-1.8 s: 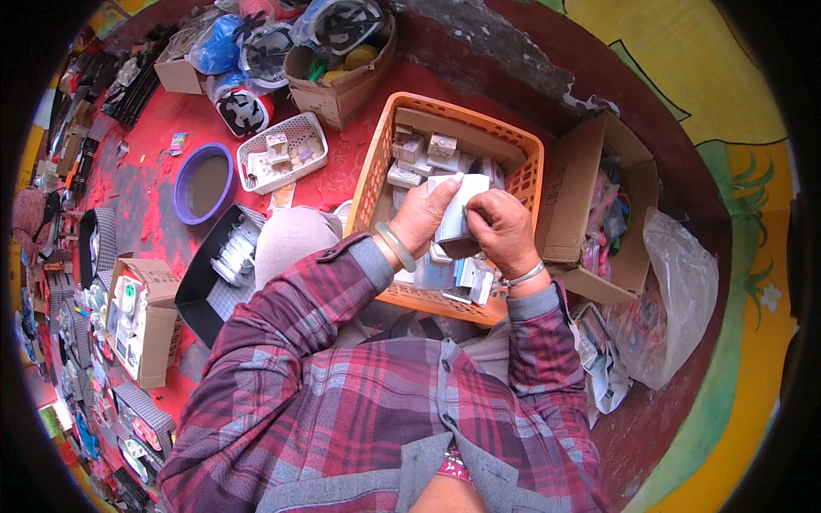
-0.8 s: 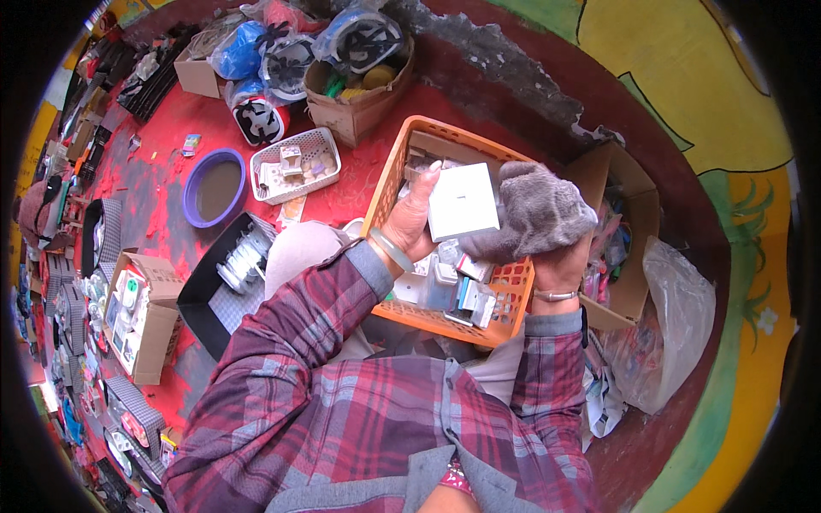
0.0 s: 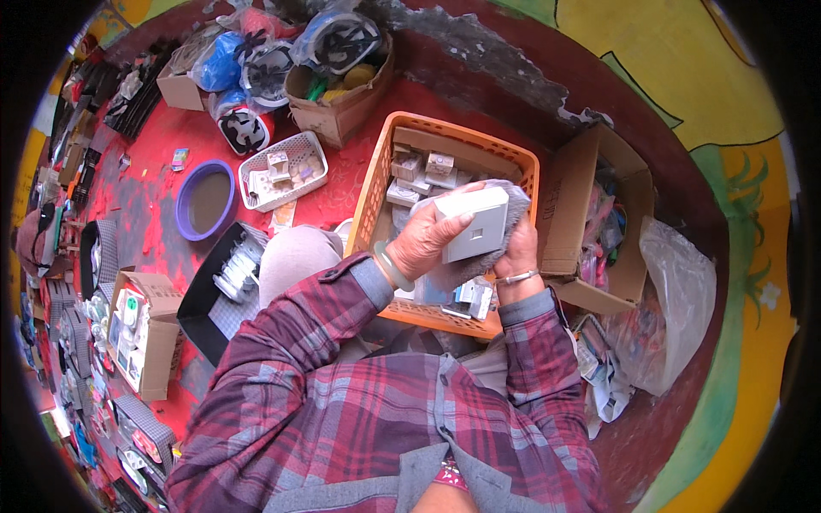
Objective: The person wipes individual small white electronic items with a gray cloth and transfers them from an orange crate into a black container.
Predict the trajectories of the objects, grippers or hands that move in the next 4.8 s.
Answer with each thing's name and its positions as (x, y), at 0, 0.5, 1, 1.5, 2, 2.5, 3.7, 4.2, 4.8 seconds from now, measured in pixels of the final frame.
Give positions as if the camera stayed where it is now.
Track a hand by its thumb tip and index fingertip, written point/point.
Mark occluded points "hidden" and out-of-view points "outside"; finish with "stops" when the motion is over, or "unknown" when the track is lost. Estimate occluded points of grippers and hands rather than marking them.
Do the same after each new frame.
small white square device: (475, 223) (473, 244) (493, 269) (469, 263) (240, 304) (297, 285) hidden hidden hidden
gray cloth: (508, 215) (476, 206) (483, 206) (523, 228) (484, 289) (487, 299) (531, 273) (582, 242) (592, 262)
left hand: (469, 218)/(481, 190) (468, 257)/(489, 222) (473, 273)/(499, 251) (450, 277)/(454, 233) (242, 306)/(241, 302) (300, 295)/(296, 294) (283, 279)/(285, 282) (392, 158)/(393, 146) (398, 270)/(403, 242)
right hand: (521, 197)/(498, 188) (497, 204)/(487, 191) (526, 210)/(498, 195) (530, 213)/(505, 213) (513, 252)/(493, 253) (507, 264)/(489, 268) (594, 263)/(564, 242) (603, 238)/(598, 211) (588, 237)/(604, 217)

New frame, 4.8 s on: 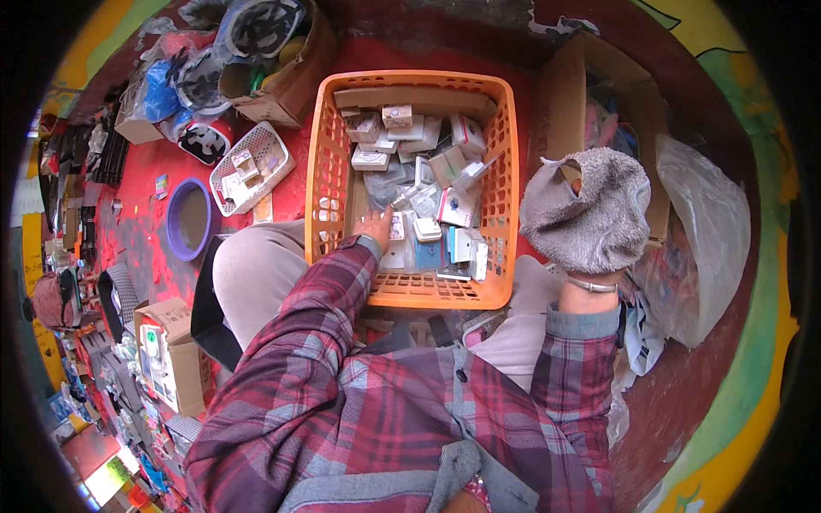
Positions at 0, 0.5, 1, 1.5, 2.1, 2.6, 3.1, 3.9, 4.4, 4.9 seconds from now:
gray cloth: (586, 212) (564, 204) (549, 199) (542, 198) (561, 181) (523, 153) (478, 164) (391, 201) (418, 184) (406, 164)
white router with yellow ports: (371, 160) (371, 160) (375, 160) (377, 162) (418, 142) (439, 192) (393, 146) (397, 143) (399, 188) (421, 232)
small white printed box: (391, 227) (373, 205) hidden hidden hidden hidden hidden hidden (347, 226) (347, 226)
left hand: (386, 238)/(386, 208) (383, 212)/(357, 203) (370, 154)/(375, 155) (371, 167)/(373, 167) (393, 169)/(398, 156) (391, 188)/(404, 166) (370, 154)/(403, 132) (368, 144)/(417, 136) (397, 186)/(437, 181) (406, 185)/(449, 189)
right hand: (575, 178)/(595, 146) (536, 180)/(552, 152) (520, 191)/(526, 162) (509, 186)/(520, 155) (589, 162)/(561, 137) (529, 147)/(498, 131) (490, 134)/(462, 122) (388, 214)/(390, 154) (398, 206)/(387, 163) (412, 181)/(410, 133)

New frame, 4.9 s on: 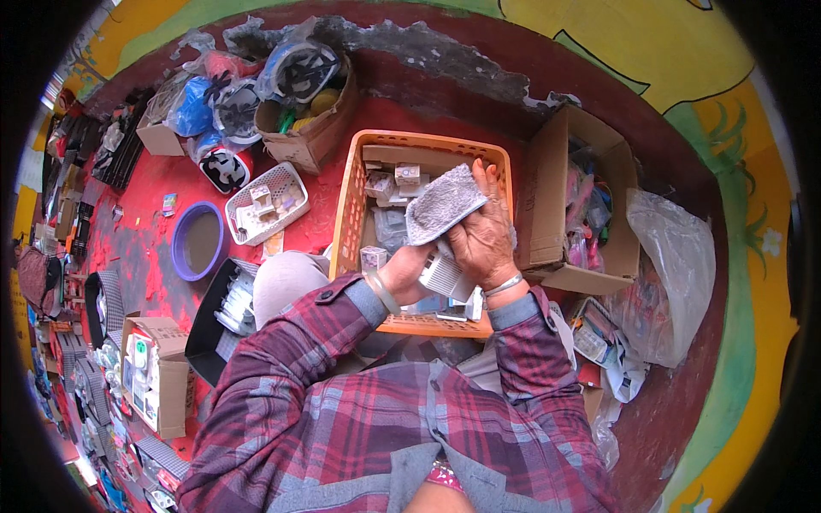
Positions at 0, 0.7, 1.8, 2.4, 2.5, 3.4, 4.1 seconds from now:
gray cloth: (444, 205) (434, 227) (467, 217) (447, 230) (451, 228) (512, 194) (438, 201)
white router with yellow ports: (452, 256) (440, 259) (456, 257) (450, 268) (452, 269) (441, 228) (412, 193)
left hand: (436, 224)/(464, 232) (432, 229)/(455, 229) (455, 243)/(470, 232) (448, 245)/(464, 247) (447, 240)/(467, 246) (419, 213)/(443, 211) (395, 184)/(424, 179)
right hand: (447, 218)/(449, 183) (437, 223)/(445, 182) (488, 193)/(470, 195) (472, 201)/(465, 196) (475, 198)/(467, 197) (541, 181)/(524, 167) (439, 242)/(435, 213)

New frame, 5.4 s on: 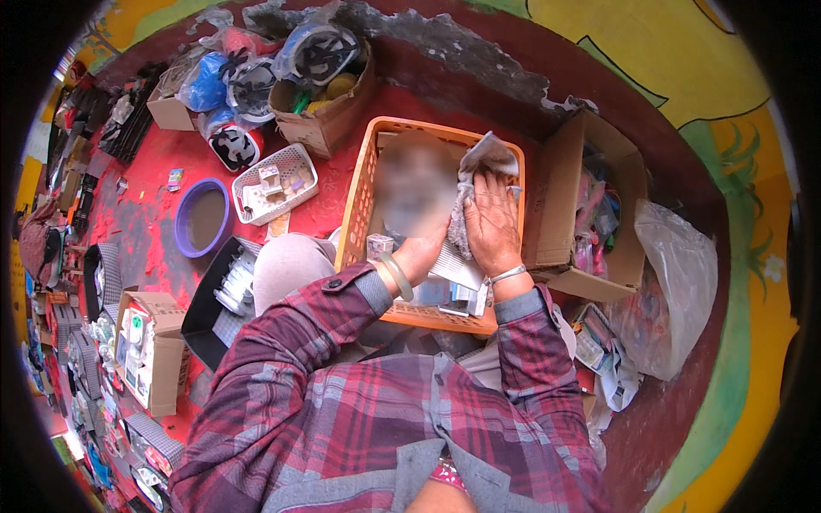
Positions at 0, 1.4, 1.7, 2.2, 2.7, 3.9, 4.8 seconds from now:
gray cloth: (477, 180) (505, 206) (527, 207) (464, 205) (447, 224) (498, 217) (426, 209)
white router with yellow ports: (459, 250) (473, 222) (461, 216) (451, 241) (440, 242) (468, 194) (432, 186)
left hand: (443, 209)/(455, 197) (472, 244)/(466, 197) (450, 240)/(447, 200) (446, 253)/(439, 237) (446, 246)/(447, 227) (455, 233)/(419, 156) (412, 195)/(437, 193)
right hand: (468, 204)/(479, 173) (530, 190)/(509, 182) (575, 193)/(539, 169) (480, 201)/(478, 200) (450, 223)/(461, 191) (514, 196)/(502, 188) (417, 258)/(412, 226)

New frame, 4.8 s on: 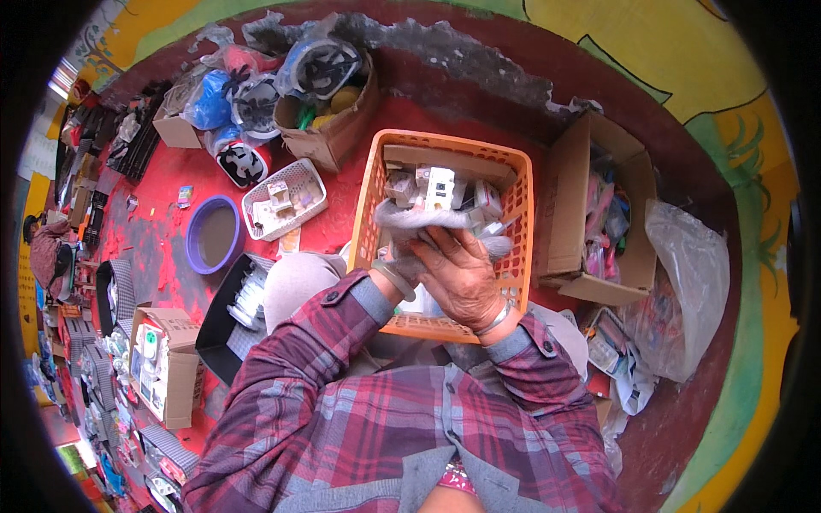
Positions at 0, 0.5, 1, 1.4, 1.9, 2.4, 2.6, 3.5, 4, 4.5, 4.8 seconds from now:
gray cloth: (430, 224) (428, 231) (423, 240) (463, 213) (546, 204) (466, 216) (437, 246) (501, 233) (449, 217) (427, 203) (455, 268)
white router with yellow ports: (436, 199) (455, 210) (456, 213) (443, 263) (441, 232) (441, 251) (432, 221) (442, 231) (432, 221) (417, 202) (404, 187)
left hand: (417, 209)/(442, 206) (431, 230)/(444, 222) (457, 247)/(456, 224) (449, 227)/(464, 221) (424, 202)/(467, 205) (433, 212)/(467, 215) (410, 190)/(444, 190) (409, 191)/(453, 188) (410, 185)/(451, 181) (395, 172)/(426, 171) (357, 156)/(410, 141)
right hand: (424, 274)/(416, 242) (435, 259)/(432, 247) (430, 272)/(425, 253) (449, 255)/(445, 240) (576, 203)/(559, 186) (466, 223)/(472, 209) (430, 275)/(426, 261) (515, 203)/(510, 190) (451, 197)/(449, 178) (430, 232)/(427, 207) (452, 244)/(447, 236)

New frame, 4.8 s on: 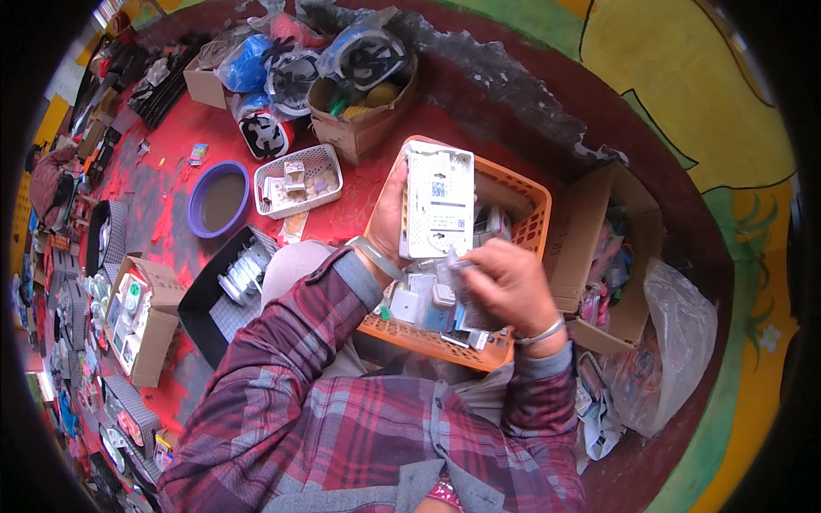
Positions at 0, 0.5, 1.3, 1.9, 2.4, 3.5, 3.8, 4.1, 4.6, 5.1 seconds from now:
gray cloth: (472, 292) (435, 235) (478, 270) (563, 224) (497, 215) (493, 206) (513, 209) (517, 206) (470, 291) (493, 302)
white router with yellow ports: (437, 201) (444, 207) (458, 256) (479, 239) (486, 271) (455, 229) (474, 233) (475, 231) (458, 208) (493, 233)
left hand: (399, 158)/(454, 157) (406, 166)/(456, 165) (453, 225)/(491, 232) (472, 280)/(484, 200) (469, 314)/(494, 238) (430, 190)/(463, 200) (466, 215)/(473, 205) (462, 212)/(470, 209) (443, 196)/(442, 188) (478, 236)/(464, 198)
right hand: (474, 268)/(471, 260) (451, 252)/(448, 233) (485, 240)/(489, 232) (600, 226)/(598, 188) (524, 211)/(500, 206) (505, 214)/(491, 197) (514, 217)/(514, 196) (516, 216)/(503, 208) (489, 227)/(467, 221) (516, 260)/(496, 240)

